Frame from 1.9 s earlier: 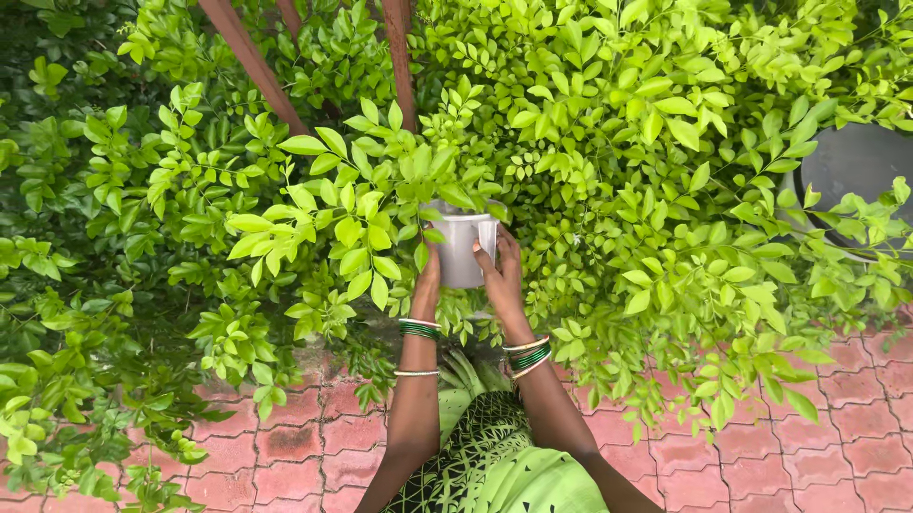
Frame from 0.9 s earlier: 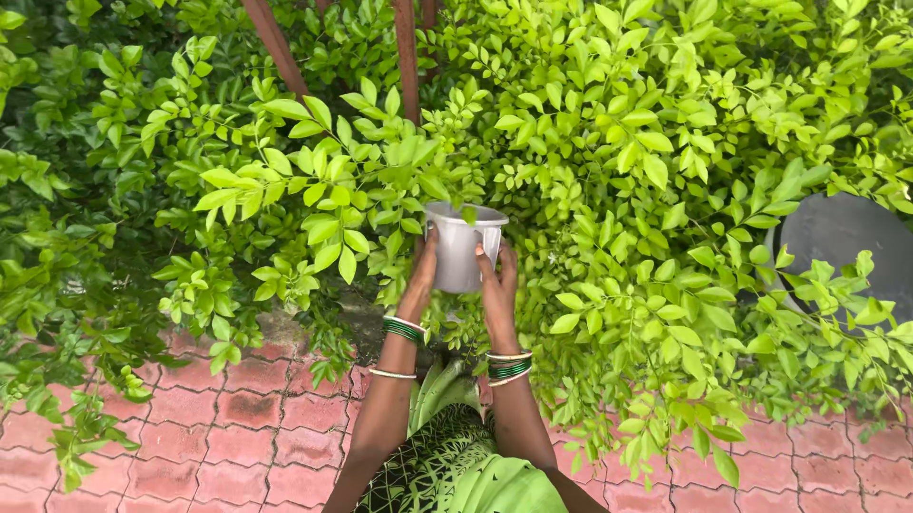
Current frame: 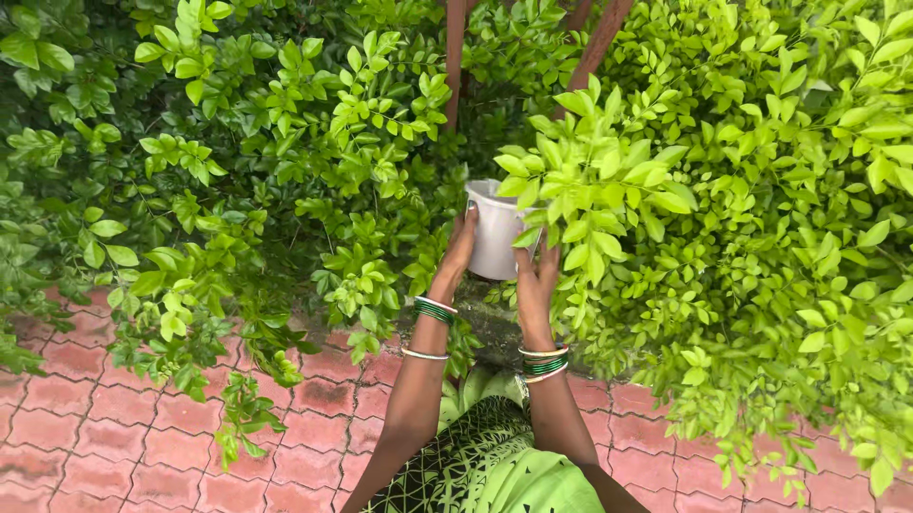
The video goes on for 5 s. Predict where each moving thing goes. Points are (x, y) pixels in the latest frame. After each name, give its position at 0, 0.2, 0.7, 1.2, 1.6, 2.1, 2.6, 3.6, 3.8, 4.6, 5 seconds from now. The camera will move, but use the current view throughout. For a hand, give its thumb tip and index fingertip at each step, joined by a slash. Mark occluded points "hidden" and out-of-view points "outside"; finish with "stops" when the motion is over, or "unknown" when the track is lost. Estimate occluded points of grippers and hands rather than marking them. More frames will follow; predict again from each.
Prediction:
white plastic mug: (501, 231) (486, 218) (387, 218) (368, 210) (469, 184) (418, 189) (338, 199) (519, 221) (524, 218) (330, 211) (357, 210)
left hand: (469, 210)/(463, 207) (452, 197)/(446, 198) (350, 203)/(358, 205) (325, 197)/(332, 196) (432, 163)/(432, 166) (383, 160)/(389, 161) (303, 173)/(322, 170) (489, 193)/(486, 196) (498, 192)/(492, 193) (295, 189)/(300, 192) (325, 185)/(332, 190)
right hand: (518, 245)/(548, 230) (499, 239)/(515, 218) (395, 227)/(403, 208) (373, 215)/(384, 197) (477, 188)/(492, 172) (416, 199)/(436, 180) (340, 209)/(360, 194) (527, 222)/(543, 210) (533, 220)/(553, 210) (333, 222)/(349, 200) (355, 226)/(374, 202)

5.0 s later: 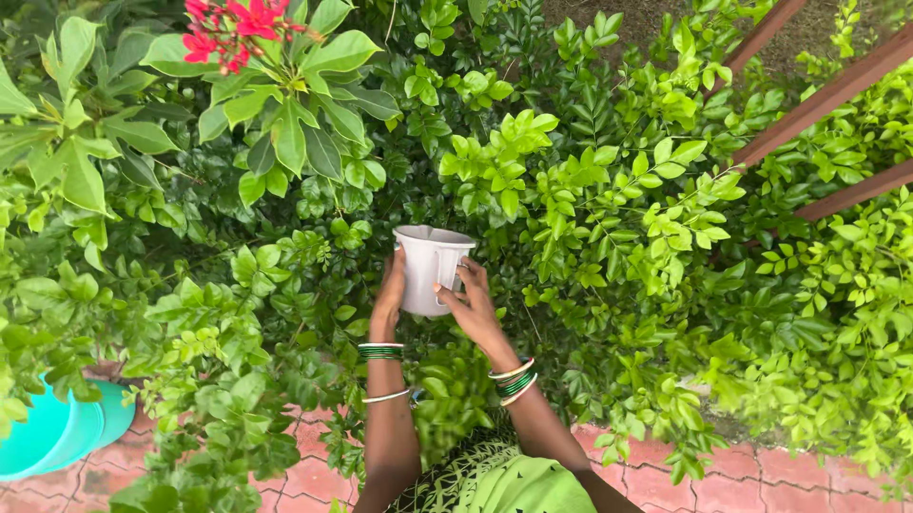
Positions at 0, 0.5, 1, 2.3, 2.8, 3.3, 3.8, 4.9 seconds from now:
white plastic mug: (431, 271) (571, 285) (509, 265) (576, 286) (444, 280) (440, 256) (562, 211) (686, 169)
left hand: (397, 249)/(395, 251) (542, 260)/(535, 262) (480, 241)/(470, 244) (543, 267)/(524, 266) (409, 265)/(398, 266) (402, 239)/(399, 238) (519, 186)/(518, 190) (654, 139)/(635, 137)
right hand: (439, 289)/(451, 263) (578, 299)/(603, 282) (514, 286)/(533, 261) (592, 307)/(601, 277) (459, 311)/(468, 271) (446, 300)/(465, 263) (558, 237)/(591, 196) (704, 204)/(764, 140)

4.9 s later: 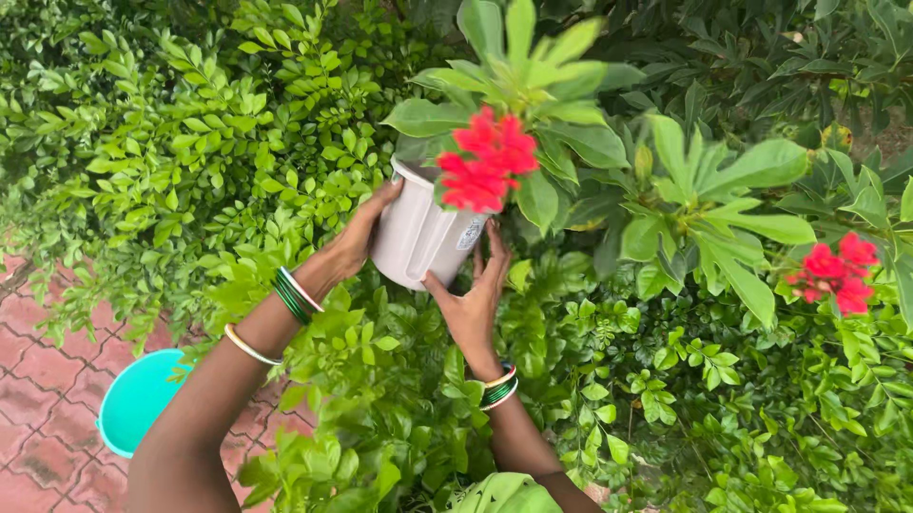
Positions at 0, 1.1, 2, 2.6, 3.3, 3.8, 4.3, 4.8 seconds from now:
white plastic mug: (427, 228) (506, 141) (558, 225) (578, 320) (507, 271) (649, 331) (632, 324) (473, 236)
left hand: (395, 183)/(413, 180) (487, 135)/(464, 95) (554, 239)/(531, 181) (580, 345)/(559, 275) (507, 295)/(484, 230) (645, 352)/(628, 284) (624, 350)/(601, 279) (475, 261)/(454, 203)
right hand: (423, 271)/(493, 221) (463, 189)/(566, 156) (520, 263)/(599, 234) (545, 358)/(587, 331) (471, 310)/(525, 278) (603, 356)/(667, 341) (574, 355)/(622, 327) (432, 276)/(501, 247)

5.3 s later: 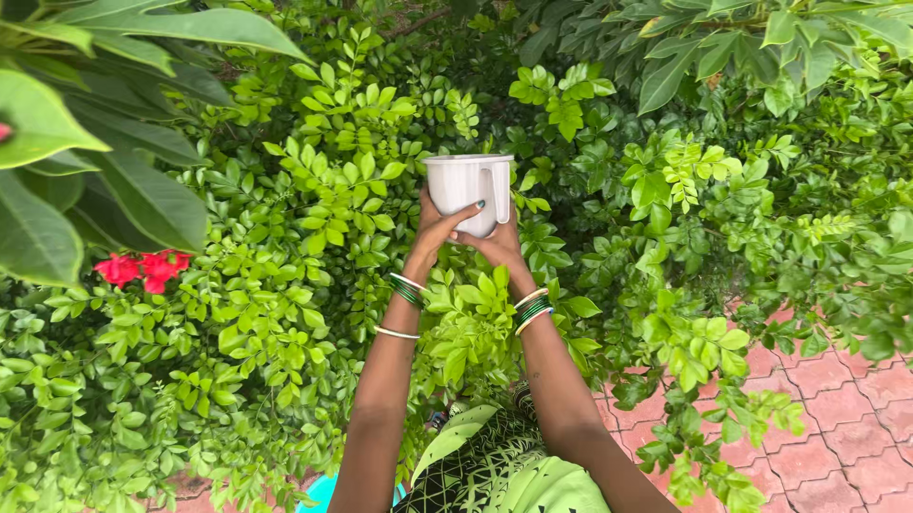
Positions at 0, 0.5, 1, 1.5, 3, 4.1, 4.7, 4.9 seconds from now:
white plastic mug: (468, 194) (553, 212) (400, 235) (270, 287) (374, 163) (422, 177) (268, 194) (284, 197)
left hand: (477, 207)/(438, 179) (559, 224)/(515, 196) (415, 253)/(358, 227) (292, 301)/(225, 284) (377, 171)/(361, 159) (426, 189)/(391, 158) (281, 204)/(234, 185) (295, 208)/(247, 185)
right hand: (453, 237)/(488, 192) (537, 250)/(565, 212) (400, 282)/(420, 237) (283, 334)/(296, 281) (358, 197)/(399, 150) (400, 217)/(466, 172) (264, 242)/(322, 182) (278, 243)/(330, 190)

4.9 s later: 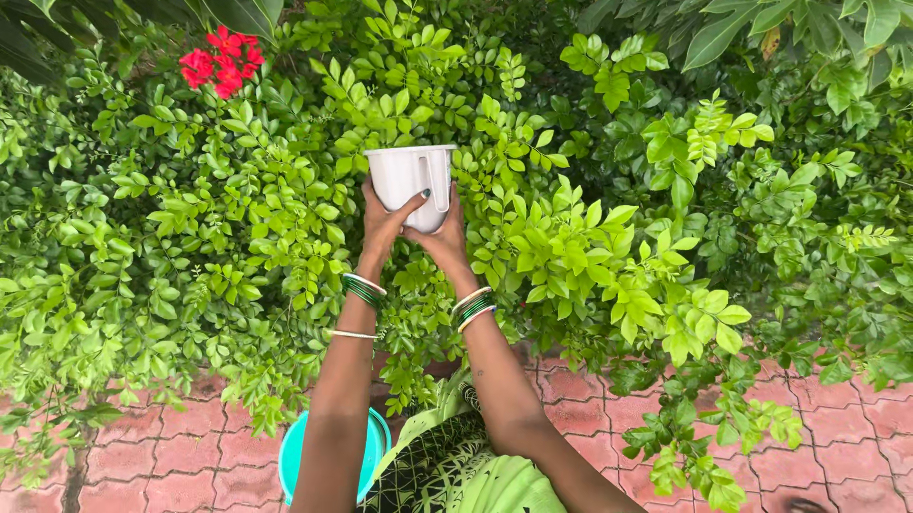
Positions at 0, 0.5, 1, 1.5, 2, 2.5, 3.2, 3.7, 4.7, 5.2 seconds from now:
white plastic mug: (411, 187) (523, 200) (491, 201) (422, 208) (432, 211) (422, 214) (344, 223) (466, 231) (385, 232) (478, 240)
left hand: (424, 199)/(374, 171) (532, 212)/(483, 181) (503, 212)/(453, 184) (435, 218)/(383, 197) (444, 221)/(395, 199) (435, 225)/(387, 199) (362, 233)/(308, 212) (475, 244)/(431, 216) (404, 244)/(356, 220) (490, 254)/(441, 223)
right hand: (404, 231)/(453, 182) (505, 238)/(556, 198) (477, 241)/(520, 199) (415, 250)/(451, 200) (424, 252)/(463, 207) (413, 255)/(461, 212) (338, 267)/(376, 222) (449, 268)/(493, 235) (382, 277)/(420, 231) (464, 279)/(500, 247)

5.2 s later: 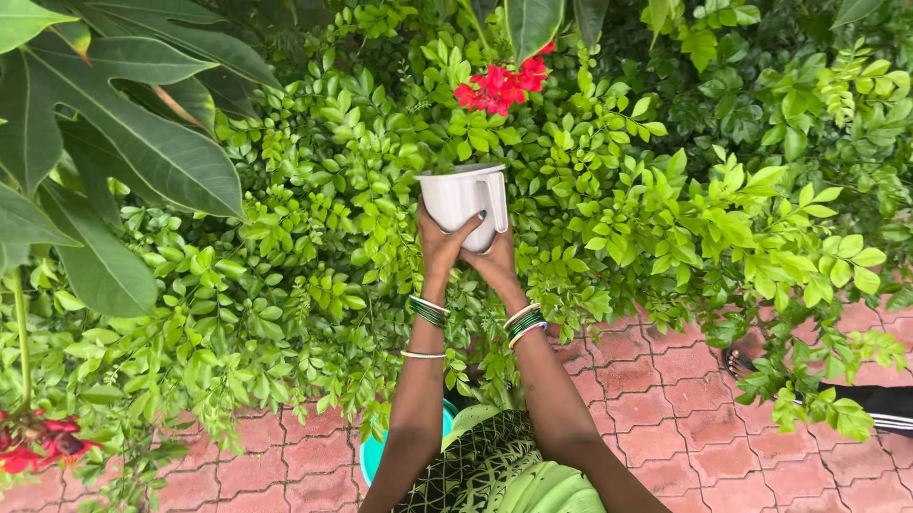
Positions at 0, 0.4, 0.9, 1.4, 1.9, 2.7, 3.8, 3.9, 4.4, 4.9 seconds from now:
white plastic mug: (465, 205) (532, 197) (410, 222) (393, 240) (449, 234) (382, 275) (504, 273) (492, 271) (440, 272) (521, 250)
left hand: (479, 218)/(423, 193) (547, 210)/(489, 184) (429, 237)/(371, 214) (410, 255)/(351, 233) (468, 247)/(403, 231) (404, 289)/(333, 282) (524, 298)/(458, 259) (514, 296)/(447, 257) (461, 292)/(396, 262) (540, 273)/(473, 235)
right hand: (456, 248)/(489, 208) (519, 239)/(553, 205) (408, 267)/(437, 224) (390, 286)/(424, 242) (450, 277)/(477, 235) (391, 320)/(413, 272) (489, 319)/(519, 285) (479, 319)/(506, 285) (433, 318)/(461, 280) (509, 293)/(544, 262)

